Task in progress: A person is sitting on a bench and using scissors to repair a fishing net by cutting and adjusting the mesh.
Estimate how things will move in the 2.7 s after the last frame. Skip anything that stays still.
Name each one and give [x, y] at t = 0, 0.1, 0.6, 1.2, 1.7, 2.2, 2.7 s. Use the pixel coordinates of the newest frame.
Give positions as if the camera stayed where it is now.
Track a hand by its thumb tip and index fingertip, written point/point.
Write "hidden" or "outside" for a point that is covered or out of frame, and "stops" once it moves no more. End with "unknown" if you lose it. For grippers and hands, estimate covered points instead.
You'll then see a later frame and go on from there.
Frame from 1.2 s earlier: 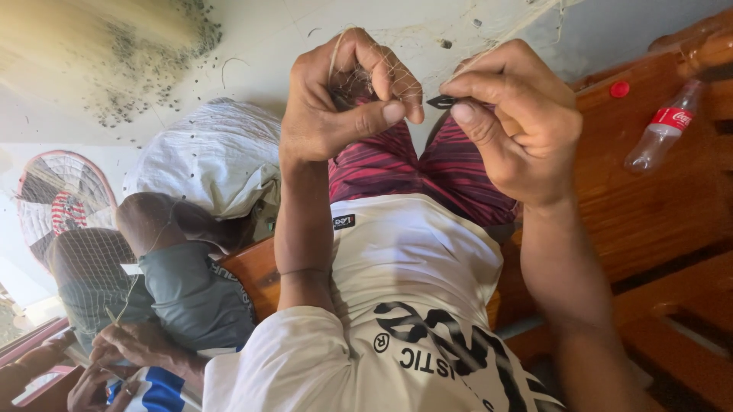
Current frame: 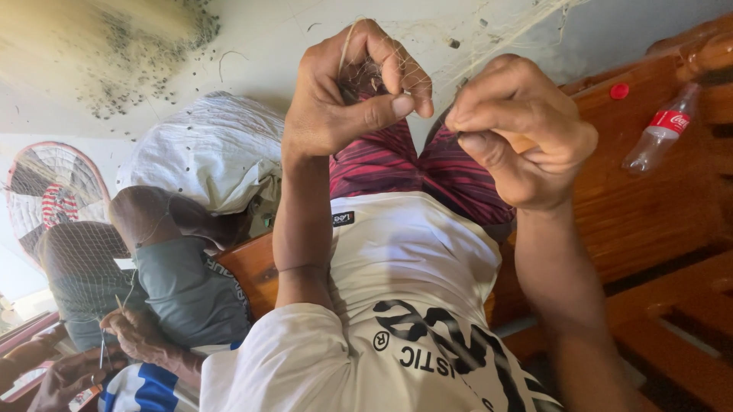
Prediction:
black netting needle: [465, 140] [466, 144] [545, 231] [484, 170] [524, 125] [456, 198] [520, 172]
thin pale fishing net: [380, 69] [379, 67] [372, 67] [367, 64] [374, 71] [383, 79] [384, 88]
left hand: [417, 102]/[391, 87] [415, 100]/[389, 85] [417, 97]/[385, 83] [416, 99]/[376, 81] [427, 108]/[382, 93] [429, 122]/[388, 106] [431, 134]/[390, 119]
right hand: [465, 137]/[463, 119] [473, 152]/[475, 124] [549, 274]/[561, 272] [462, 165]/[464, 152] [491, 143]/[479, 130] [432, 191]/[428, 181] [485, 185]/[484, 180]

